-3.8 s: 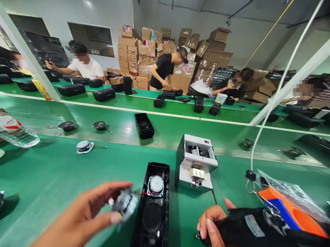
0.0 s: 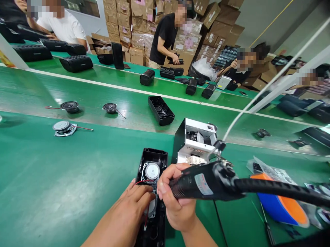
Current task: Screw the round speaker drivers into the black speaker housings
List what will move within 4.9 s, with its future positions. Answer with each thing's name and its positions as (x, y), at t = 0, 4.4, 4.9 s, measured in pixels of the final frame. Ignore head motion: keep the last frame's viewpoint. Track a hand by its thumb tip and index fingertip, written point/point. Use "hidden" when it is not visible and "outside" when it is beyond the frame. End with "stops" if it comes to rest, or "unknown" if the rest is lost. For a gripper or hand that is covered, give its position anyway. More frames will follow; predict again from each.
black electric screwdriver: (200, 183) (207, 244) outside
left hand: (136, 210)/(158, 201) outside/(155, 188) outside/(154, 188)
right hand: (161, 184)/(166, 175) (176, 235)/(199, 217) (166, 234)/(183, 229)

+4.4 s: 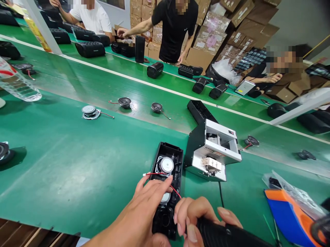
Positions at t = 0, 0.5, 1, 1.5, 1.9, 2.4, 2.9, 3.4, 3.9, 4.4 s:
round silver speaker driver: (164, 196) (164, 196) (161, 193) (160, 192) (169, 188) (169, 189) (169, 188) (168, 189) (161, 181) (166, 186)
black speaker housing: (166, 185) (166, 184) (163, 183) (151, 185) (154, 186) (153, 187) (153, 186) (152, 187) (150, 187) (162, 200)
black electric screwdriver: (232, 238) (217, 242) outside (317, 197) outside (272, 244) (252, 238) (247, 244) outside (314, 178)
round silver speaker driver: (167, 165) (167, 165) (172, 166) (147, 174) (146, 182) (147, 179) (148, 178) (152, 192) (156, 206) (160, 221)
left hand: (168, 245)/(171, 179) (168, 237)/(170, 179) (143, 180)/(156, 190) (153, 205)/(150, 206) (161, 202)/(172, 194) (157, 202)/(169, 182) (157, 200)/(170, 181) (156, 190)/(170, 183) (147, 187)/(159, 167) (154, 222)/(163, 177)
right hand: (197, 225)/(224, 213) (187, 221)/(211, 219) (256, 223)/(294, 233) (238, 165)/(281, 161) (290, 222)/(301, 236) (217, 216)/(266, 208) (201, 213)/(233, 205) (197, 213)/(224, 208) (273, 194)/outside (240, 162)/(274, 156)

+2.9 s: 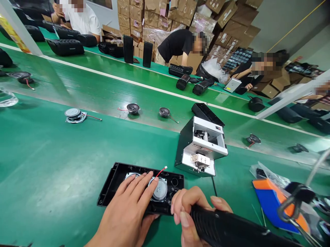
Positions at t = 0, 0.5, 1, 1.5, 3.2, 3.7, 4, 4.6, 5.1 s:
round silver speaker driver: (159, 189) (159, 190) (151, 182) (157, 186) (160, 180) (159, 179) (158, 176) (158, 171) (159, 171)
black speaker housing: (142, 188) (142, 189) (140, 190) (153, 201) (159, 195) (157, 193) (157, 191) (157, 186) (159, 186)
black electric screwdriver: (232, 231) (226, 237) outside (286, 167) (241, 214) (232, 222) outside (272, 171) (249, 213)
round silver speaker driver: (133, 180) (137, 194) (142, 209) (147, 224) (155, 213) (156, 213) (155, 209) (154, 201) (155, 200)
left hand: (146, 202)/(159, 182) (146, 192)/(160, 183) (136, 190)/(150, 168) (145, 225)/(154, 178) (146, 224)/(157, 176) (150, 216)/(156, 176) unknown
right hand: (186, 211)/(216, 200) (181, 211)/(205, 204) (250, 184)/(300, 186) (223, 157)/(252, 148) (189, 194)/(212, 186) (188, 200)/(210, 186) (251, 174)/(304, 175) (219, 162)/(251, 150) (202, 194)/(225, 185)

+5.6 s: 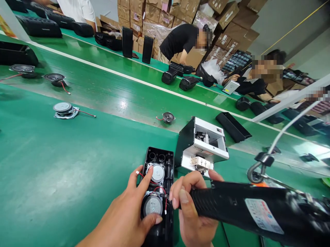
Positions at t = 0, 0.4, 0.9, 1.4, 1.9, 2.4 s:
black electric screwdriver: (242, 207) (230, 203) (211, 186) (321, 192) (326, 229) hidden
left hand: (149, 213)/(150, 167) (150, 213)/(150, 167) (147, 203)/(146, 167) (144, 201)/(143, 167) (146, 200)/(147, 167) (148, 199)/(150, 166)
right hand: (185, 186)/(208, 170) (178, 187)/(192, 175) (177, 186)/(193, 168) (235, 161)/(287, 156) (250, 191)/(283, 188) unknown

